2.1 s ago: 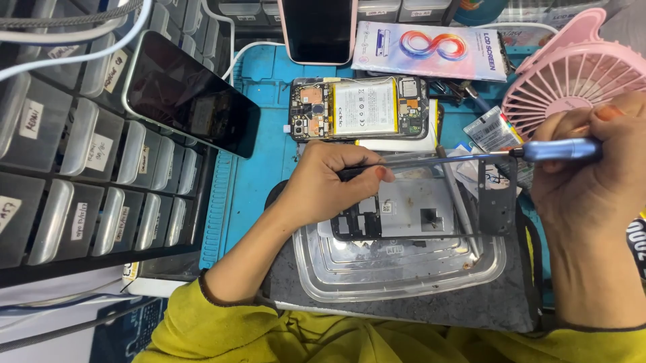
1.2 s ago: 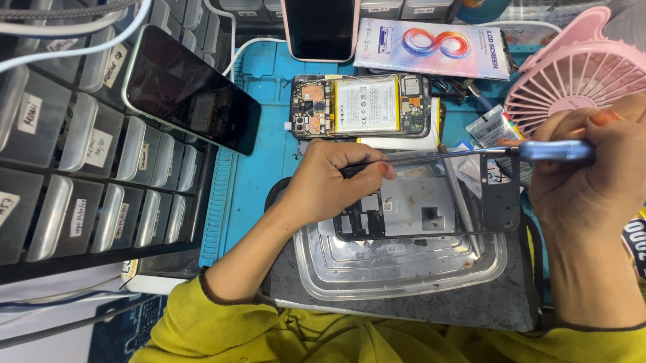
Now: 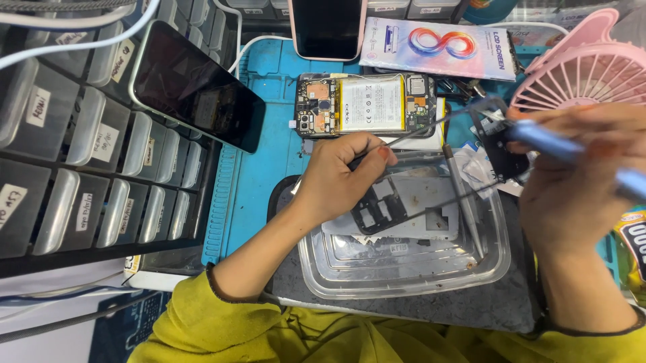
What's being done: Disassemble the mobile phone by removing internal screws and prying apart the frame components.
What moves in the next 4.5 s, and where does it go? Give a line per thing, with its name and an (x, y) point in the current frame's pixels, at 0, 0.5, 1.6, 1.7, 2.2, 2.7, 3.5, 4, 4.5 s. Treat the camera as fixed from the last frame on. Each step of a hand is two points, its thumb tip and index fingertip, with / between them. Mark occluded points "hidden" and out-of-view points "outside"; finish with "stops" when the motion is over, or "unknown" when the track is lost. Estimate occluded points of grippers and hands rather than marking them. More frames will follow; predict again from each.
blue electric screwdriver: (575, 156) (530, 235) (500, 251) (497, 255) (501, 257) (505, 255) (503, 261) (497, 267) (497, 268)
black phone mid-frame: (439, 166) (440, 163) (453, 163) (452, 163) (451, 162) (454, 162) stops
left hand: (382, 151)/(376, 174) (382, 149)/(390, 166) (416, 186)/(391, 178) (419, 192)/(392, 178) (423, 206)/(392, 180) (425, 210)/(390, 182) (425, 212)/(394, 184) stops
right hand: (619, 136)/(554, 141) (448, 178)/(477, 181) (437, 188)/(464, 204) (433, 193)/(456, 205) (434, 200)/(454, 209) (448, 197)/(467, 209) (443, 203)/(468, 213) (433, 213)/(454, 219) (436, 214)/(452, 220)

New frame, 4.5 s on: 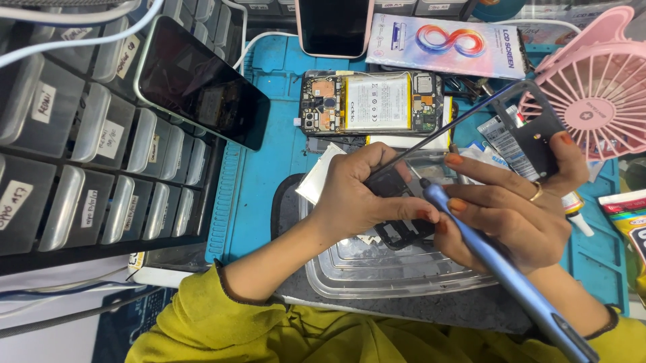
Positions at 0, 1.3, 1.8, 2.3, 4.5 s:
blue electric screwdriver: (505, 270) (510, 274) (521, 265) (632, 249) outside
black phone mid-frame: (464, 164) (470, 164) (472, 162) (431, 124) (464, 243)
opened phone with exposed battery: (372, 103) (372, 103) (372, 103) (372, 103) (404, 115)
left hand: (429, 211)/(400, 185) (430, 211)/(384, 195) (433, 207)/(376, 196) (367, 125)/(339, 157) (354, 124)/(359, 82)
right hand: (442, 214)/(458, 221) (448, 214)/(459, 223) (471, 200)/(493, 212) (631, 135)/(585, 106) (629, 207)/(632, 179)

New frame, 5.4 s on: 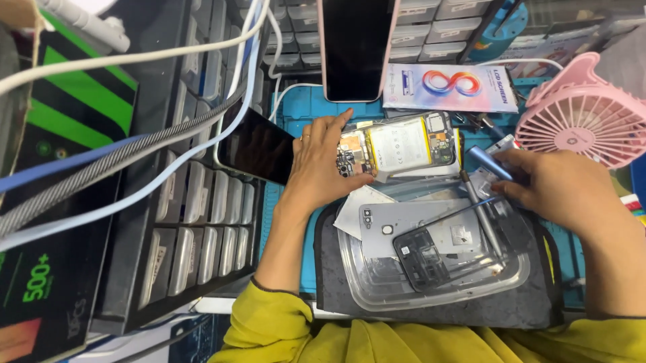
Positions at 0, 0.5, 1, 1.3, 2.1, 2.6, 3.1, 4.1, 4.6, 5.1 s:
blue electric screwdriver: (502, 171) (498, 179) hidden hidden (485, 169) stops
opened phone with exposed battery: (392, 145) (390, 153) (392, 156) (399, 165) (403, 157) (403, 160) (374, 153) (364, 143) (400, 167) (417, 178)
left hand: (372, 181)/(351, 112) (358, 159)/(337, 102) (360, 157)/(348, 112) (367, 162)/(351, 113) (400, 169)/(396, 160) (401, 172)/(397, 148) (371, 161)/(364, 144) (356, 147)/(357, 132) (393, 172)/(390, 149) (407, 186)/(406, 160)
right hand: (496, 189)/(498, 158) (484, 181)/(496, 158) (427, 168)/(418, 120) (430, 180)/(430, 132) (438, 161)/(455, 115) (437, 158)/(442, 141) (417, 180)/(416, 173) (419, 186)/(411, 166) (434, 172)/(437, 158) (456, 162)/(461, 167)

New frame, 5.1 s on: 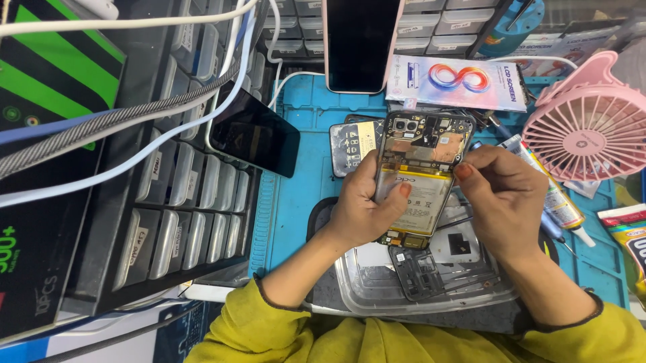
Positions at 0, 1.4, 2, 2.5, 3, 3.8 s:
black phone mid-frame: (449, 260) (446, 262) (470, 182) (483, 157) (486, 168) (454, 239)
opened phone with exposed battery: (419, 179) (346, 144) (373, 149) (400, 192) (393, 186) (425, 200)
left hand: (407, 187)/(409, 161) (293, 115)/(340, 120) (323, 123)/(383, 108) (402, 195)/(404, 150) (393, 169)/(403, 146) (371, 159)/(369, 177)
right hand: (461, 165)/(465, 171) (435, 238)/(436, 235) (457, 152)/(463, 159) (476, 133)/(482, 128) (484, 116)/(492, 121) (489, 194)/(483, 175)

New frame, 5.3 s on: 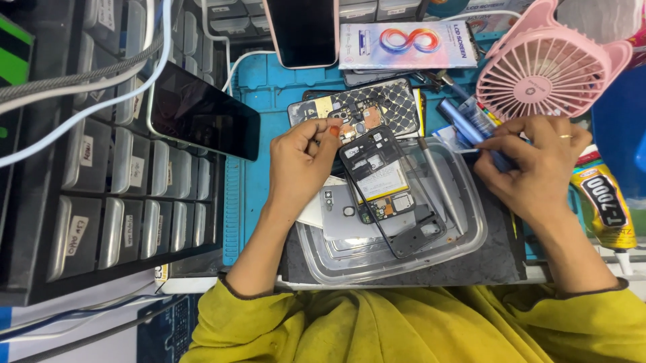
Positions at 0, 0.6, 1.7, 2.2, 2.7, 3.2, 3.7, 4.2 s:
blue electric screwdriver: (472, 133) (472, 133) (472, 133) (472, 133) (482, 141) (506, 177) stops
small blue and white packet: (459, 144) (459, 192) (351, 151) (354, 147) (330, 128) (317, 121) (300, 112) (295, 111)
yellow T-7000 glue tube: (482, 117) (482, 117) (532, 134) (516, 149) stops
left hand: (332, 132)/(342, 131) (359, 182)/(383, 188) (353, 147)/(351, 141) (358, 148)/(350, 143) (336, 127)/(329, 131) (323, 119)/(316, 121) (302, 110)/(300, 107) (297, 109)/(296, 106)
right hand: (486, 147)/(486, 149) (491, 186)/(493, 196) (596, 161)/(599, 152) (493, 176)/(494, 171) (514, 174)/(520, 158) (554, 209)/(551, 203) (598, 250)/(617, 232) (605, 247)/(627, 229)

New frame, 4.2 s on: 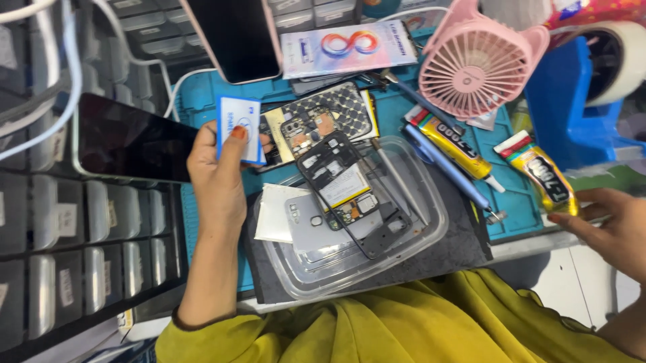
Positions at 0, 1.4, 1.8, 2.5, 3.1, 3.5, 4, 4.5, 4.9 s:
small blue and white packet: (240, 131) (206, 120) (213, 123) (220, 115) (218, 124) (221, 129) (225, 128) stops
pink desk fan: (474, 68) (474, 68) (474, 68) (491, 52) (478, 34) (445, 12) outside outside (514, 44)
LCD screen package: (348, 48) (345, 33) (356, 40) (358, 47) stops
left hand: (240, 129)/(240, 126) (204, 119)/(210, 110) (212, 120)/(216, 114) (220, 113)/(225, 109) (219, 123)/(224, 124) (222, 128)/(231, 124) (225, 128)/(228, 120) stops
right hand: (553, 217)/(569, 197) (394, 91)/(366, 46) (416, 59)/(391, 52) (489, 70)/(491, 9) (493, 48)/(506, 0) (463, 29)/outside (474, 7)/outside (475, 23)/outside (527, 53)/(522, 6)

